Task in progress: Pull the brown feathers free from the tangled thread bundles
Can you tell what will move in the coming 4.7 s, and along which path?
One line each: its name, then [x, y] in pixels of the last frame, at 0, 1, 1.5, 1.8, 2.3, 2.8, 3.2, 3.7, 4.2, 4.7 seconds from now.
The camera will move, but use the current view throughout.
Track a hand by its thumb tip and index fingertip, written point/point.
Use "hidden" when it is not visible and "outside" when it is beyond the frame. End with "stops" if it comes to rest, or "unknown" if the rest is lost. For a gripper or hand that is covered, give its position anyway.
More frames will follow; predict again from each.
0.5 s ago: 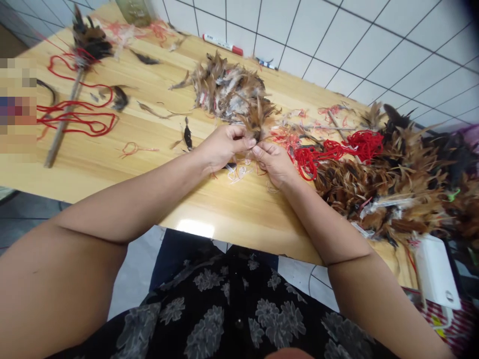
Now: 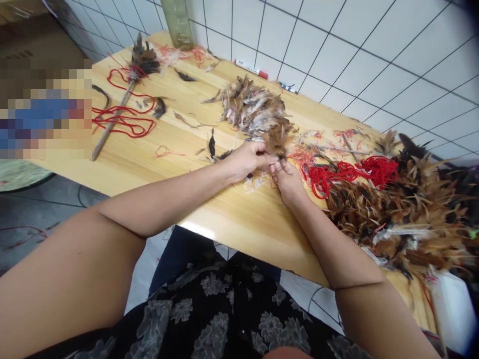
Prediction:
small bunch of brown feathers: [278, 139] [297, 134] [306, 134] [293, 134] [283, 140] stops
left hand: [292, 157]/[273, 161] [265, 142]/[257, 140] [265, 162]/[264, 159] [283, 145]/[268, 143] [280, 151]/[268, 150] [271, 152]/[265, 151] [289, 158]/[272, 159] [297, 158]/[270, 162] [269, 137]/[274, 134] [208, 106]/[204, 102]
right hand: [265, 154]/[274, 170] [279, 148]/[285, 156] [290, 133]/[287, 154] [280, 138]/[279, 159] [268, 144]/[268, 162] [262, 147]/[266, 164] [268, 150]/[275, 166] [267, 151]/[266, 170] [277, 153]/[279, 168] [280, 151]/[283, 168]

